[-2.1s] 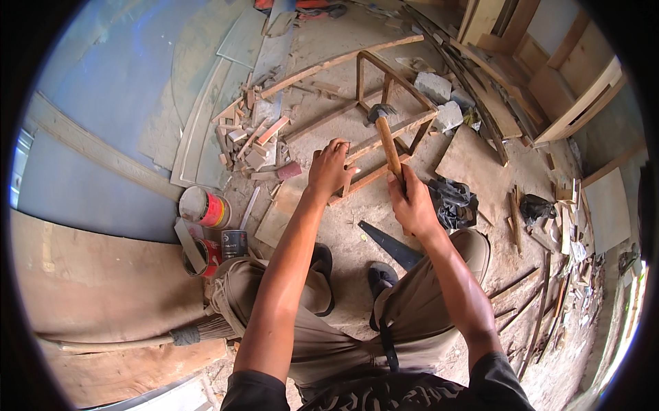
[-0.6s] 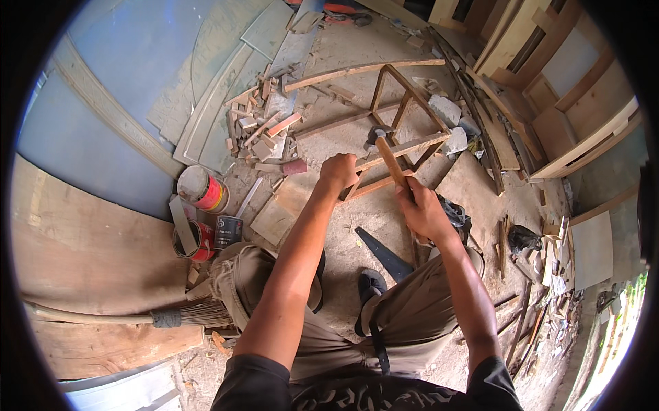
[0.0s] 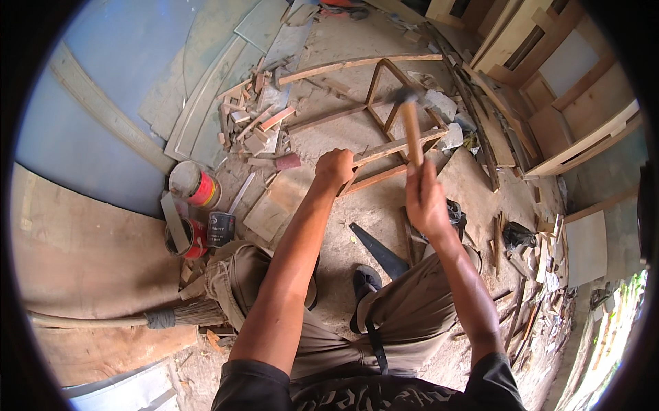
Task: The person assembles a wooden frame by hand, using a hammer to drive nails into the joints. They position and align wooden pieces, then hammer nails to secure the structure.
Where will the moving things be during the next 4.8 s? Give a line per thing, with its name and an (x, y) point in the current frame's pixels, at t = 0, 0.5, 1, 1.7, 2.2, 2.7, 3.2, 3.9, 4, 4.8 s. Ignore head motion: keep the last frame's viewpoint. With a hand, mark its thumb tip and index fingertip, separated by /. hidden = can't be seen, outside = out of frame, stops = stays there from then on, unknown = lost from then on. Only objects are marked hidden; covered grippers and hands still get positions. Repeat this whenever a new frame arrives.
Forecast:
claw hammer with wooden handle: (413, 136) (395, 165) (400, 172) (399, 196) (419, 126) (433, 109) (400, 190) (402, 201) stops
left hand: (345, 168)/(346, 165) (344, 170)/(346, 165) (346, 166)/(346, 164) (344, 169)/(345, 165) (345, 169)/(346, 166) (344, 168)/(344, 166) (353, 172)/(345, 160) (360, 168)/(346, 162) (360, 167)/(347, 161) (365, 168)/(349, 157)
right hand: (409, 178)/(413, 169) (405, 187)/(410, 178) (405, 202)/(410, 190) (401, 221)/(408, 219) (409, 174)/(416, 159) (440, 150)/(422, 149) (409, 215)/(399, 226) (405, 224)/(394, 233) (404, 223)/(394, 233) (410, 221)/(398, 229)

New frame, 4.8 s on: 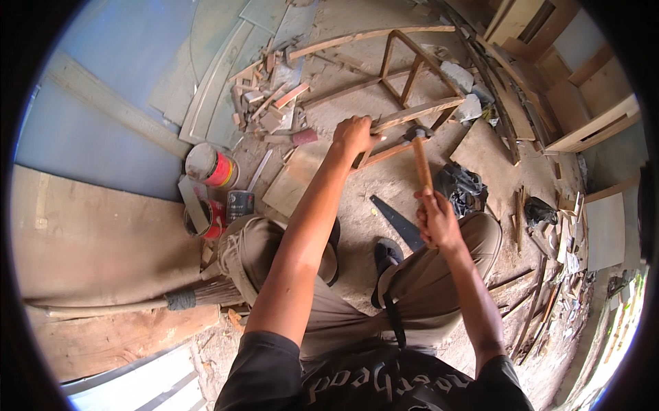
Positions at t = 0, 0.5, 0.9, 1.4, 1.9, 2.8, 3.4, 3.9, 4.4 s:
claw hammer with wooden handle: (423, 167) (405, 144) (429, 105) (430, 135) (419, 191) (442, 157) (460, 174) (453, 174) (427, 101)
left hand: (382, 138)/(365, 127) (370, 137)/(365, 133) (367, 136)/(365, 135) (364, 135)/(362, 135) (366, 134)/(362, 132) (364, 142)/(355, 133) (378, 135)/(366, 125) (371, 140)/(359, 127) (361, 138)/(358, 136)
right hand: (429, 189)/(418, 198) (423, 165)/(412, 171) (433, 141)/(418, 151) (440, 164)/(425, 177) (423, 209)/(411, 229) (447, 187)/(433, 199) (461, 193)/(443, 206) (456, 193)/(439, 207) (434, 133)/(421, 153)

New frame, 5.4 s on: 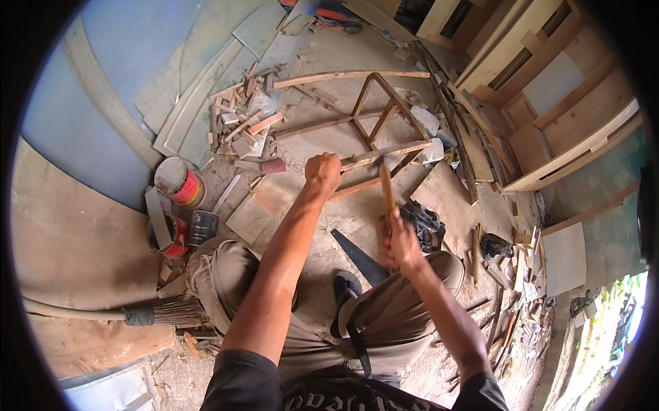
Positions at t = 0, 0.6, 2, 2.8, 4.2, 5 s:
claw hammer with wooden handle: (388, 193) (374, 221) (459, 107) (427, 118) (495, 100) (492, 115)
right hand: (399, 206)/(384, 228) (381, 237)/(369, 255) (447, 149)/(420, 157) (415, 157)/(404, 171) (495, 146)/(451, 150) (492, 163)/(451, 170)

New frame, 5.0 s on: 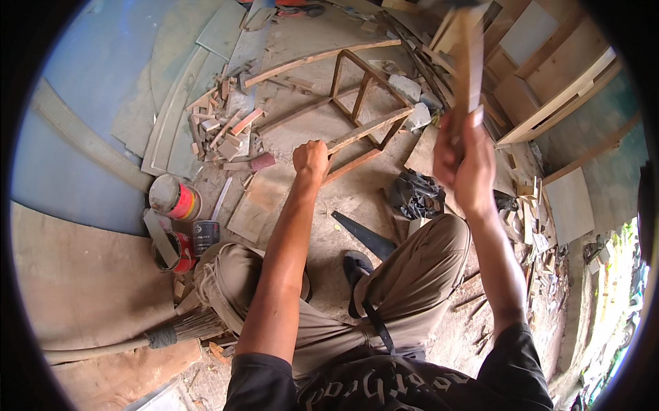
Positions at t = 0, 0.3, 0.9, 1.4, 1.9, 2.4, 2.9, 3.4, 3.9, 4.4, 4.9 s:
claw hammer with wooden handle: (468, 70) (394, 125) (544, 52) (392, 197) (539, 52) (443, 117) (364, 163) (557, 40) (383, 179) (559, 70) (469, 87)
right hand: (478, 118)/(438, 133) (408, 158)/(393, 170) (538, 86)/(482, 84) (403, 213)/(399, 234) (523, 87)/(465, 76) (463, 152)/(434, 174) (384, 175)/(378, 193) (563, 57)/(508, 43) (396, 201)/(384, 221) (537, 103)/(478, 86) (480, 134)/(448, 151)

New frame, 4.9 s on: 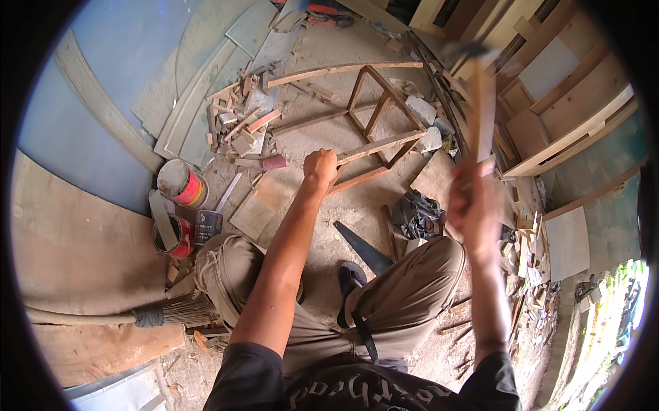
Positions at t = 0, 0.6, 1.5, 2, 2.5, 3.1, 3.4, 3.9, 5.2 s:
claw hammer with wooden handle: (481, 118) (376, 194) (414, 170) (526, 101) (520, 97) (374, 195) (375, 200) (375, 218) (375, 227)
wooden chair-like frame: (359, 120) (364, 119) (359, 120) (357, 120) (360, 122) (362, 122) (361, 125) (369, 129) (359, 101)
left hand: (330, 166)/(328, 165) (335, 166)/(333, 164) (326, 167)/(327, 166) (325, 165)/(324, 164) (326, 165)/(325, 164) (328, 166)/(328, 165) (328, 169)/(323, 155) (345, 167)/(336, 149) (296, 88)/(295, 102)
right hand: (485, 163)/(453, 176) (379, 218)/(372, 233) (428, 199)/(406, 219) (503, 146)/(450, 132) (519, 148)/(473, 152) (378, 217)/(368, 233) (375, 215)/(365, 233) (360, 226)/(370, 221) (389, 144)/(391, 147)

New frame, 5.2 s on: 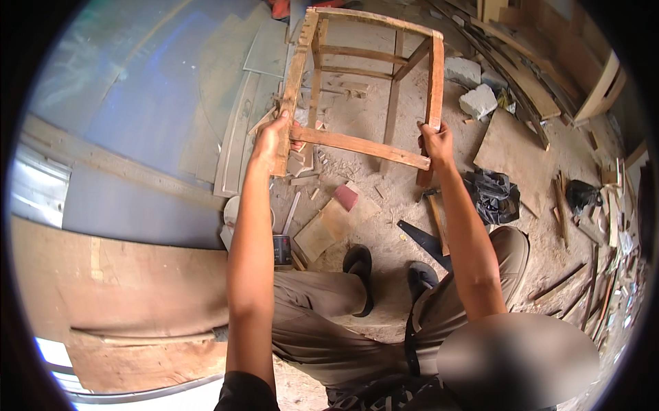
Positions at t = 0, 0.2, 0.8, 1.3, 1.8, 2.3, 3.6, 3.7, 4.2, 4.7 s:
wooden chair-like frame: (362, 90) (351, 82) (342, 112) (344, 123) (352, 127) (350, 125) (348, 124) (347, 125) (347, 123) (341, 126)
left hand: (288, 109)/(297, 120) (274, 137)/(292, 141) (273, 176)/(295, 174) (288, 188)/(314, 197) (417, 211)/(413, 180) (419, 193)/(412, 180) (414, 190)/(411, 173) (414, 189)/(411, 172) (412, 189)/(408, 174) (411, 188)/(402, 170)
right hand: (419, 123)/(425, 125) (424, 107)/(431, 110) (414, 124)/(423, 130) (414, 135)/(422, 145) (436, 132)/(430, 149) (437, 135)/(430, 151) (431, 142)/(424, 152) (430, 141)/(423, 153) (428, 144)/(423, 155) (407, 154)/(424, 158)

